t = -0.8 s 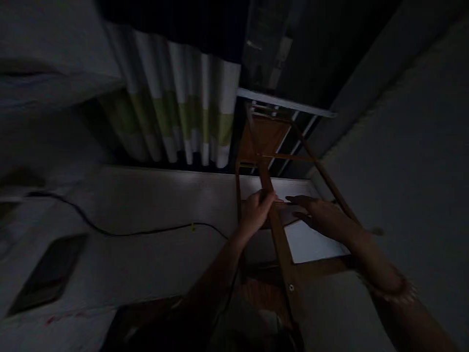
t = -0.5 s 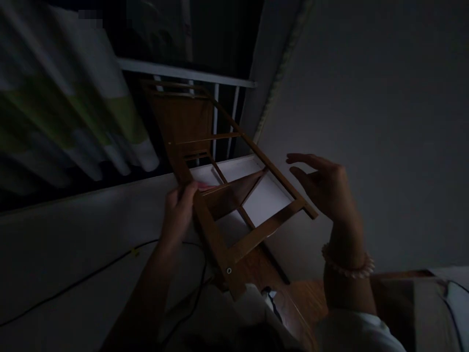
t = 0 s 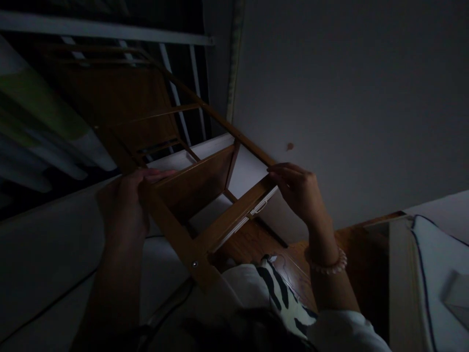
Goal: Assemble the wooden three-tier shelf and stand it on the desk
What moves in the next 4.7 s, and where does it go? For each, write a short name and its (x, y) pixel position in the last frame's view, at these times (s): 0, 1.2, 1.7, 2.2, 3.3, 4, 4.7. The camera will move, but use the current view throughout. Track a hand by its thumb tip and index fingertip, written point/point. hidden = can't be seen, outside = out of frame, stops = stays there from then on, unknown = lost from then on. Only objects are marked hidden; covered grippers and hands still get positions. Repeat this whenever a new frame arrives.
wooden shelf board: hidden (182, 173) (170, 170) (147, 185) (150, 176) (159, 167) (174, 163)
wooden shelf frame: (172, 156) (171, 155) (132, 152) (122, 157) (122, 147) (125, 144) (127, 131)
right hand: (271, 175)/(264, 172) (267, 199)/(265, 185) (241, 206)/(229, 195) unknown

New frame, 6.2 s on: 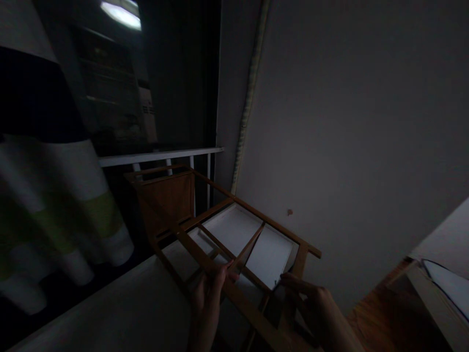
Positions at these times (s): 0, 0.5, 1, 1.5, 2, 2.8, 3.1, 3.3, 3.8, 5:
wooden shelf board: (244, 255) (243, 256) (244, 255) (244, 255) (245, 254) (243, 257) (242, 258) (242, 257) (241, 256) (234, 268)
wooden shelf frame: (216, 240) (215, 240) (215, 241) (215, 240) (216, 238) (211, 230) (210, 230) (210, 229) (209, 230) (209, 240)

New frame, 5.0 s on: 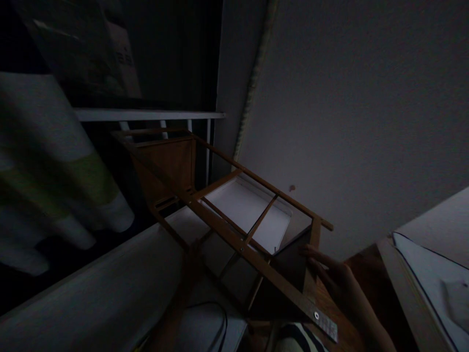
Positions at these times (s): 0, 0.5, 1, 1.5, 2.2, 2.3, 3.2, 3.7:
wooden shelf board: (248, 238) (248, 238) (248, 238) (246, 236) (250, 229) (250, 228) (252, 225) (251, 232)
right hand: (309, 261)/(298, 250) (310, 261)/(298, 251) (306, 258)/(290, 249) (249, 252)/(241, 248) (245, 251)/(243, 248) (245, 250)/(243, 246) (248, 235)/(250, 236) (303, 188)/(301, 192)

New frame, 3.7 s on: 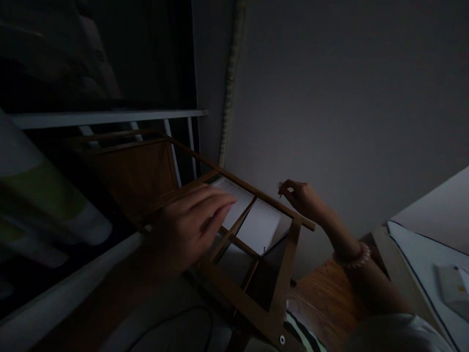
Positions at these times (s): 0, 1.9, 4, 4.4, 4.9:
wooden shelf board: (231, 235) (231, 235) (235, 235) (223, 234) (212, 226)
wooden shelf frame: (196, 215) (196, 215) (191, 214) (185, 214) (184, 219)
left hand: (227, 211)/(241, 204) (157, 335)/(161, 332) (217, 275)/(226, 257) (205, 267)/(213, 248) (195, 250)/(202, 240)
right hand: (279, 189)/(279, 193) outside (211, 281)/(219, 283) (217, 282)/(232, 289) (229, 286)/(237, 269)

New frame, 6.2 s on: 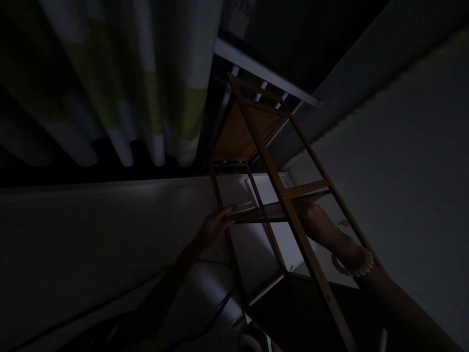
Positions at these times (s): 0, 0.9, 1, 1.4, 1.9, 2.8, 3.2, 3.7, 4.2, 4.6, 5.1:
wooden shelf board: (275, 211) (271, 208) (272, 207) (265, 201) stops
small metal screw: hidden hidden hidden hidden (278, 202) (280, 189) (290, 187) (289, 187) (295, 192) hidden hidden
left hand: (231, 221)/(234, 210) (210, 255)/(215, 256) (209, 250)/(214, 251) (222, 229)/(221, 225) (279, 208)/(275, 202) (280, 190)/(281, 188) (287, 189)/(288, 188) (287, 191)/(288, 186) (291, 196)/(295, 194) (291, 199)/(301, 196) (282, 206)/(301, 203)
right hand: (297, 212)/(281, 213) (286, 210)/(283, 210) (287, 211)/(283, 211) (281, 197)/(274, 197) (275, 197)/(269, 193) (278, 199)/(269, 198) (272, 196)/(266, 194) (271, 197)/(266, 197) (274, 202)/(268, 199) stops

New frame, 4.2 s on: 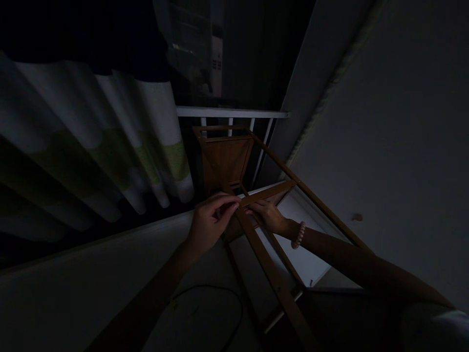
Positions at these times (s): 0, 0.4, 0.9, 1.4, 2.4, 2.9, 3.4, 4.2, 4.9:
left hand: (237, 205)/(242, 203) (238, 208)/(246, 204) (232, 216)/(247, 209) (227, 234)/(227, 214) (218, 249)/(222, 246) unknown
right hand: (246, 214)/(244, 213) (246, 214)/(242, 212) (246, 214)/(244, 213) (248, 213)/(252, 213) (257, 212)/(253, 205) (286, 231)/(274, 208) (353, 209)/(339, 195) (386, 220)/(369, 219) (351, 200)/(344, 207)

